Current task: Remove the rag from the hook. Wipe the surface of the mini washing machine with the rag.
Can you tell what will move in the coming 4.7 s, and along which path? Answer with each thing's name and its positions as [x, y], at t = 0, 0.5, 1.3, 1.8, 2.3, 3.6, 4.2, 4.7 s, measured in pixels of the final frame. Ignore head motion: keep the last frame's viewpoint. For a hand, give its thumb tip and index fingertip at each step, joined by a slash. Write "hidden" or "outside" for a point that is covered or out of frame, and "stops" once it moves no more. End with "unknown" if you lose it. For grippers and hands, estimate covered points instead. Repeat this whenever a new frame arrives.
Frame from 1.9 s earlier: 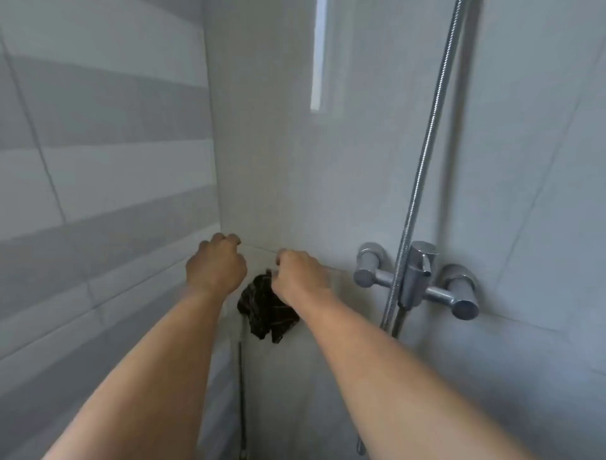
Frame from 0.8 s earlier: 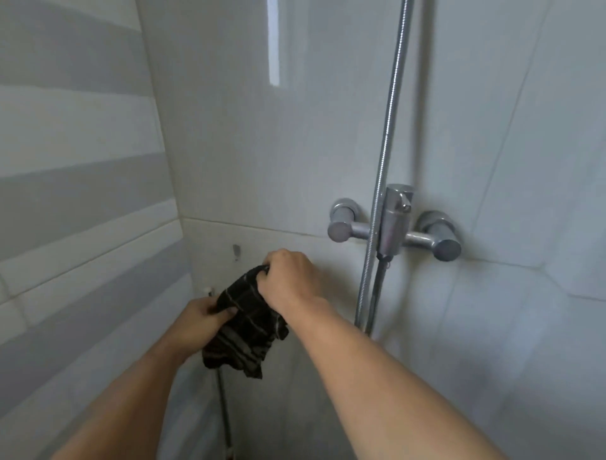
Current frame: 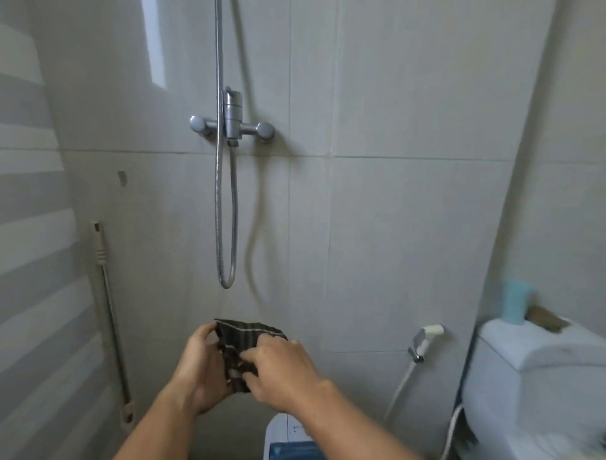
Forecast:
dark plaid rag: [241, 349] [291, 377] [333, 382] [337, 371] [325, 395] [297, 396] [277, 410] [272, 426]
left hand: [222, 323]/[253, 340] [283, 344]/[291, 350] [315, 364]/[303, 358] [317, 353]/[311, 359] [323, 345]/[340, 370] [247, 449]/outside outside outside
right hand: [242, 370]/[243, 359] [305, 354]/[302, 333] [329, 358]/[329, 365] [340, 375]/[340, 372] [327, 369]/[317, 363] [294, 387]/[295, 384] [275, 423]/[281, 405] [277, 440]/[276, 422]

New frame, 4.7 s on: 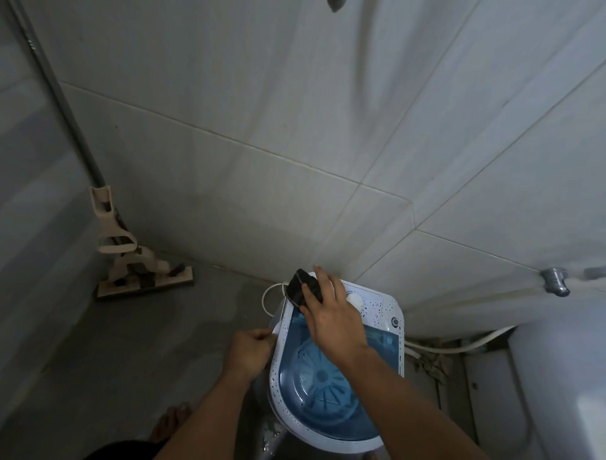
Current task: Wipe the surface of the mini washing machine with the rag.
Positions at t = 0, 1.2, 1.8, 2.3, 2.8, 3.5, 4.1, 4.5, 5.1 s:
dark plaid rag: [301, 288] [296, 288] [303, 270] [329, 274] [323, 295] [290, 294] [294, 288] [341, 294] [385, 289]
left hand: [278, 335]/[282, 336] [271, 345]/[285, 325] [269, 346]/[282, 324] [271, 345]/[283, 322] [269, 346]/[279, 325] stops
right hand: [305, 308]/[307, 285] [308, 316]/[298, 293] [317, 289]/[307, 270] [346, 291]/[338, 276] [334, 318]/[327, 292] [297, 308]/[291, 289] [297, 310]/[295, 285] [347, 278]/[327, 279] [385, 276]/[389, 268]

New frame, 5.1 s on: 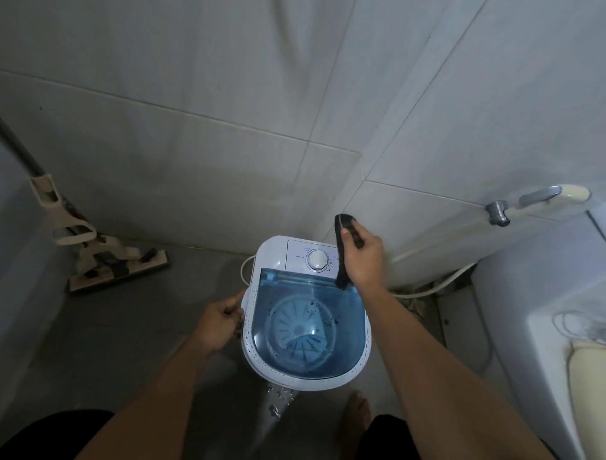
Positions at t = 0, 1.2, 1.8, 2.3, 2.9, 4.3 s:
dark plaid rag: [345, 242] [353, 243] [364, 255] [360, 255] [358, 248] [369, 359]
right hand: [343, 229]/[348, 221] [350, 254]/[355, 239] [361, 263]/[366, 250] [363, 265]/[369, 252] [365, 256]/[366, 241] [369, 357]/[375, 338]

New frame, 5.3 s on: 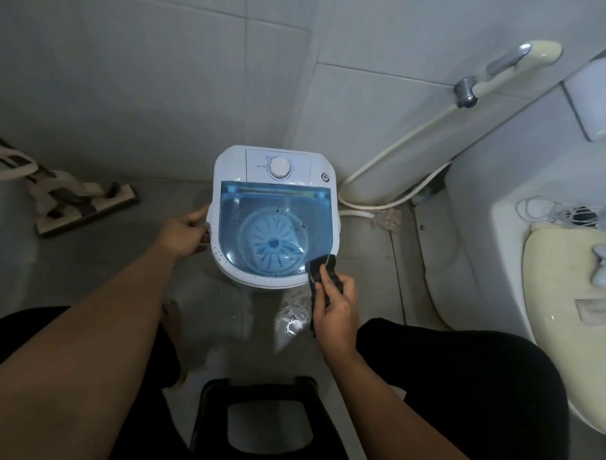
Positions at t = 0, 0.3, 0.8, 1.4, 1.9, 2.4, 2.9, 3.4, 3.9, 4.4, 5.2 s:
dark plaid rag: [321, 275] [246, 289] [244, 278] [211, 241] [204, 154] [210, 199] [227, 182] [265, 213] [244, 219] [266, 229] [242, 255]
left hand: [206, 224]/[212, 206] [205, 225]/[213, 206] [206, 223]/[213, 208] [206, 227]/[213, 208] [206, 225]/[213, 209] [205, 227]/[214, 219] [205, 226]/[211, 210] [207, 224]/[213, 207] stops
right hand: [318, 286]/[319, 263] [257, 320]/[245, 292] [251, 299]/[244, 281] [223, 271]/[209, 247] [219, 161]/[206, 151] [229, 215]/[213, 198] [240, 196]/[230, 180] [279, 228]/[267, 212] [254, 231]/[244, 215] [266, 248]/[262, 228] [250, 278]/[242, 256]

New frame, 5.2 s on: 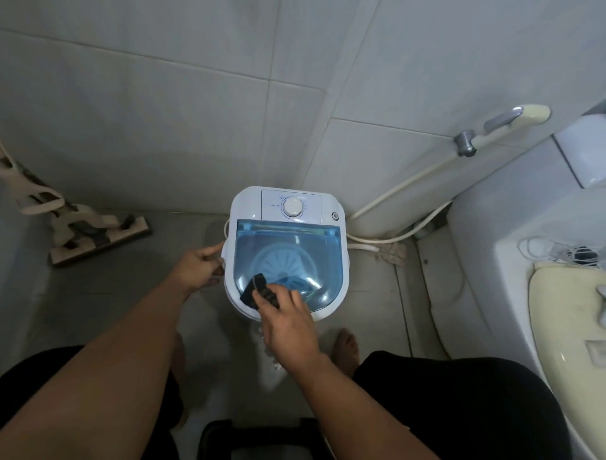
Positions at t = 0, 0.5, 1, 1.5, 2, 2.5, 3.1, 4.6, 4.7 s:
dark plaid rag: [256, 292] [305, 302] [291, 243] [343, 244] [266, 248] [314, 222] [261, 181] [293, 282] [295, 272]
left hand: [225, 258]/[230, 243] [223, 259]/[228, 243] [223, 259]/[229, 244] [223, 258]/[228, 243] [223, 260]/[229, 244] [222, 261]/[230, 244] [222, 260]/[228, 246] [272, 237]/[274, 242] [290, 241]/[292, 222]
right hand: [263, 316]/[256, 292] [315, 321]/[304, 304] [293, 260]/[291, 240] [342, 259]/[342, 242] [275, 263]/[265, 246] [314, 237]/[312, 221] [269, 193]/[260, 178] [300, 258]/[289, 237] [299, 245]/[296, 209]

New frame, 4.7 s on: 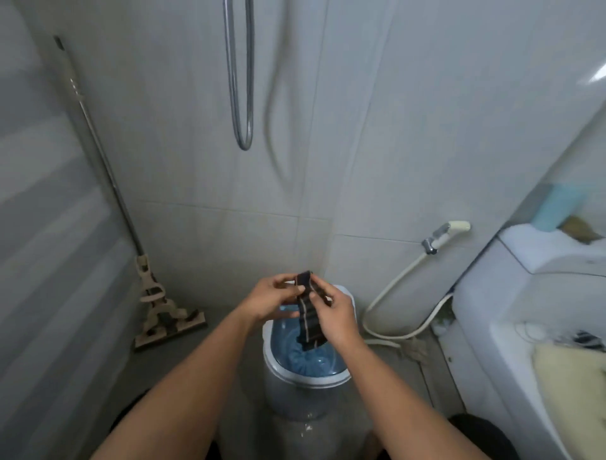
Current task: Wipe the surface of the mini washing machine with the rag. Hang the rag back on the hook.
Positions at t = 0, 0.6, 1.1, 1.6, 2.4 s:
dark plaid rag: [309, 311] [338, 223] [337, 138] [130, 17] [103, 30]
left hand: [305, 289]/[307, 282] [316, 197]/[301, 196] [317, 72]/[304, 68] outside [68, 15]/outside
right hand: [311, 296]/[309, 277] [332, 187]/[328, 168] [339, 94]/[370, 106] outside outside

